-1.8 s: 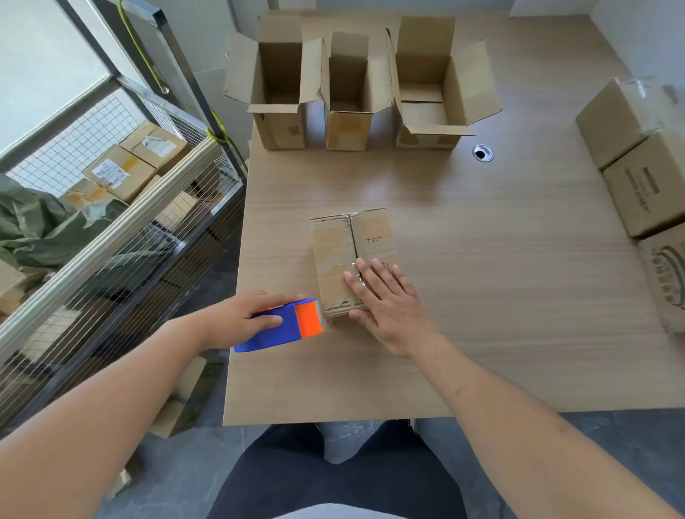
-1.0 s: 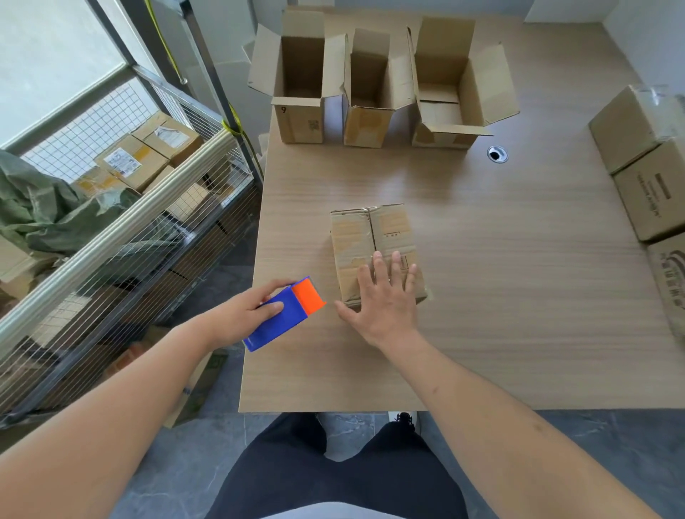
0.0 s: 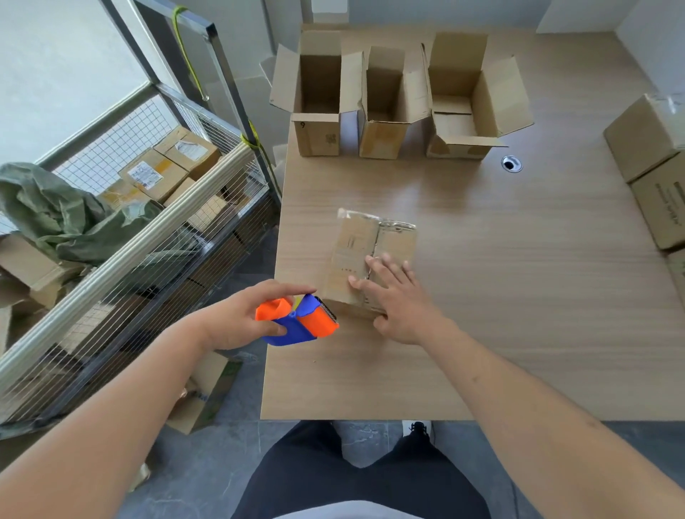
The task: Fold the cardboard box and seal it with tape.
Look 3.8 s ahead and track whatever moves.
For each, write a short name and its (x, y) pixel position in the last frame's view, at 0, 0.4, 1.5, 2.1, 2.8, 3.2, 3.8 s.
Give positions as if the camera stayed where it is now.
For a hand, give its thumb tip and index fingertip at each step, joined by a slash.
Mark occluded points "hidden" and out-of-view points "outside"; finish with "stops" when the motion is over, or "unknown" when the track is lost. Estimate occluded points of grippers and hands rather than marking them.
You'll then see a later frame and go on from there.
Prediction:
blue and orange tape dispenser: (296, 320) (322, 323) (299, 321) (301, 318) (316, 326) (300, 326) (298, 322)
small taped cardboard box: (369, 263) (378, 268) (378, 268) (378, 268) (384, 261) stops
left hand: (281, 331)/(311, 288) (307, 333)/(341, 293) (297, 313)/(328, 293) (304, 304)/(334, 289) (311, 318)/(337, 294) (296, 313)/(319, 292) (304, 301)/(315, 289)
right hand: (380, 317)/(354, 275) (360, 308)/(348, 301) (432, 313)/(430, 310) (417, 300)/(434, 267) (375, 308)/(365, 277) (368, 312)/(362, 277) (353, 315)/(357, 279)

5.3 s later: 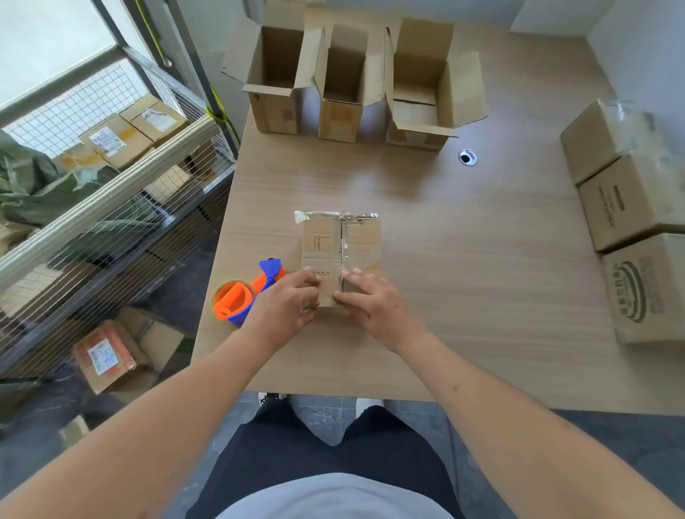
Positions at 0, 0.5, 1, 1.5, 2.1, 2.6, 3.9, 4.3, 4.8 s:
small taped cardboard box: (340, 259) (343, 262) (351, 263) (354, 264) (382, 263) (374, 264) (368, 249) (376, 251) (383, 253)
left hand: (310, 315)/(312, 312) (310, 314)/(315, 312) (321, 319)/(328, 313) (303, 316)/(327, 300) (342, 309)/(375, 292) (328, 292)/(349, 259) (329, 313)/(340, 280) (341, 305)/(340, 292) (351, 302)/(361, 288)
right hand: (345, 307)/(337, 294) (370, 307)/(366, 296) (388, 306)/(397, 289) (402, 305)/(398, 302) (365, 323)/(393, 268) (401, 307)/(382, 265) (349, 291)/(385, 245) (352, 305)/(390, 242) (387, 314)/(390, 240)

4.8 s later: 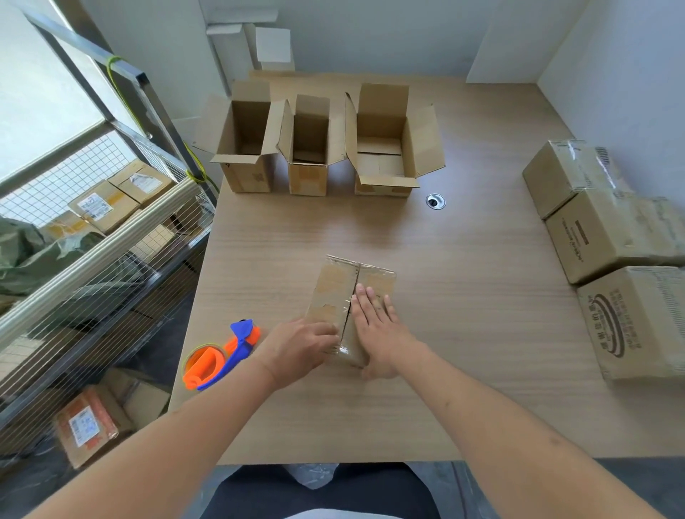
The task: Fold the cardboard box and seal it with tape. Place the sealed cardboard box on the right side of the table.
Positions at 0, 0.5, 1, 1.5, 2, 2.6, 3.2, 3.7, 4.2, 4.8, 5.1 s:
small taped cardboard box: (350, 308) (345, 302) (339, 300) (342, 299) (351, 299) (370, 272) (546, 291) (654, 289) (596, 209) (534, 176) (524, 179)
left hand: (322, 361)/(330, 346) (320, 346)/(323, 334) (303, 360)/(318, 339) (277, 327)/(301, 300) (272, 307)/(281, 277) (288, 244)/(304, 204) (454, 261)/(467, 219) (588, 272)/(577, 240) (554, 195)/(547, 172) (509, 167)/(502, 150) (499, 182)/(490, 168)
right hand: (359, 370)/(358, 295) (360, 351)/(351, 286) (361, 345)/(346, 282) (297, 338)/(348, 283) (302, 324)/(340, 271) (302, 286)/(366, 235) (488, 323)/(569, 247) (641, 321)/outside (590, 214)/(613, 174) (524, 175)/(539, 153) (510, 178)/(526, 161)

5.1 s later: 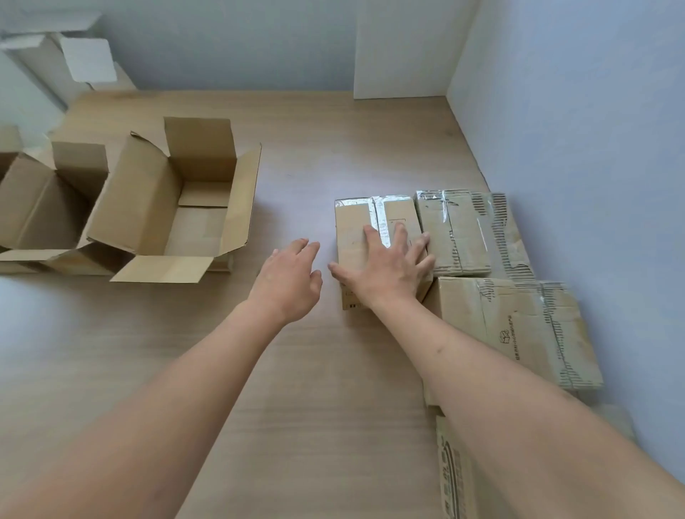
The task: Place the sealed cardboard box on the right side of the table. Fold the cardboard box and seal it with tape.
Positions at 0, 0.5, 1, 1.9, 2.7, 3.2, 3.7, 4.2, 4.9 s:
long cardboard box with white label: (187, 210) (187, 210) (184, 205) (132, 359) outside outside outside (17, 457) (27, 451)
left hand: (315, 270)/(313, 246) (246, 286)/(243, 254) (111, 294)/(118, 265) (29, 445)/(33, 402) outside outside outside outside outside
right hand: (331, 264)/(368, 232) (286, 260)/(304, 237) (163, 290)/(171, 249) (137, 468)/(109, 446) (94, 514)/(61, 469) (43, 512)/(40, 418) (50, 501)/(44, 400) (17, 466)/(59, 424) (40, 481)/(71, 430)

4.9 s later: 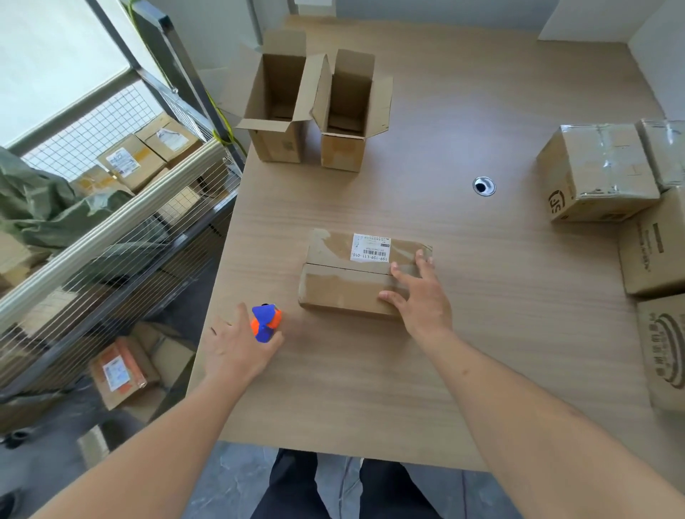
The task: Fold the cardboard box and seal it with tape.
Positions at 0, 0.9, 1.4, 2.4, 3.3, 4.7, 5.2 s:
blue and orange tape dispenser: (258, 327) (335, 302) (336, 297) (330, 291) (334, 291) (210, 327) (221, 337)
long cardboard box with white label: (364, 273) (352, 299) (352, 298) (352, 298) (352, 298) (330, 313) (326, 316)
left hand: (278, 331)/(242, 310) (298, 307)/(341, 245) (302, 309)/(343, 248) (339, 301)/(358, 274) (344, 301)/(361, 277) (224, 313)/(242, 305) (237, 317)/(252, 312)
right hand: (383, 291)/(391, 263) (380, 314)/(379, 286) (379, 295)/(367, 286) (396, 292)/(394, 293) (408, 301)/(410, 292) (399, 298)/(404, 286) (271, 310)/(342, 280)

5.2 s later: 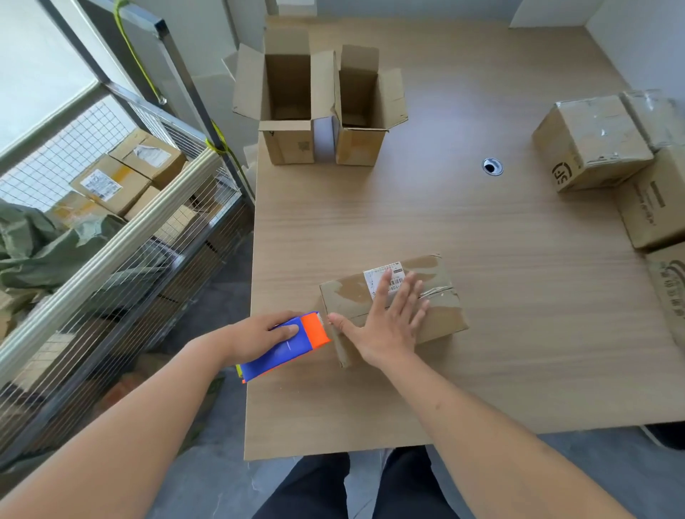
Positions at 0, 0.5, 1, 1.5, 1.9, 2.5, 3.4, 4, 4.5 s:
blue and orange tape dispenser: (283, 348) (278, 340) (313, 340) (386, 362) (399, 377) (345, 376) (343, 369) (319, 375) (307, 378)
long cardboard box with white label: (392, 307) (393, 291) (387, 284) (417, 300) (417, 300) (417, 300) (417, 300) (401, 293) (399, 292)
left hand: (294, 325)/(306, 317) (285, 331)/(295, 300) (302, 357)/(329, 312) (371, 376)/(405, 327) (396, 372)/(419, 334) (346, 364)/(365, 337) (348, 353)/(367, 330) (317, 362)/(336, 338) (307, 358)/(324, 348)
right hand: (332, 311)/(394, 271) (334, 330)/(376, 264) (392, 348)/(361, 285) (409, 332)/(404, 335) (424, 336)/(416, 334) (456, 329)/(453, 325) (400, 340)/(396, 303) (393, 340)/(380, 312) (367, 353)/(371, 318)

